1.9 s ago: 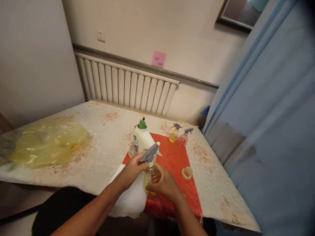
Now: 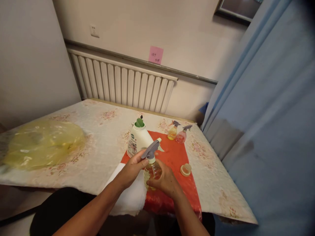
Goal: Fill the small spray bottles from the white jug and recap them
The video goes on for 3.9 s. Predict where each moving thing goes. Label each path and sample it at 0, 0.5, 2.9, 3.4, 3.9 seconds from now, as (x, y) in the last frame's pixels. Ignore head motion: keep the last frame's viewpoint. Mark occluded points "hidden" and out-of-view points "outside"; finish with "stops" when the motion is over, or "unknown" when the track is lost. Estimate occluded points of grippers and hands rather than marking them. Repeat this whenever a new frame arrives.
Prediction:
pale yellow clear spray bottle with gray head: (151, 168) (151, 167) (149, 125) stops
orange-yellow spray bottle with gray head: (173, 131) (173, 131) (173, 131) (170, 131) (169, 141)

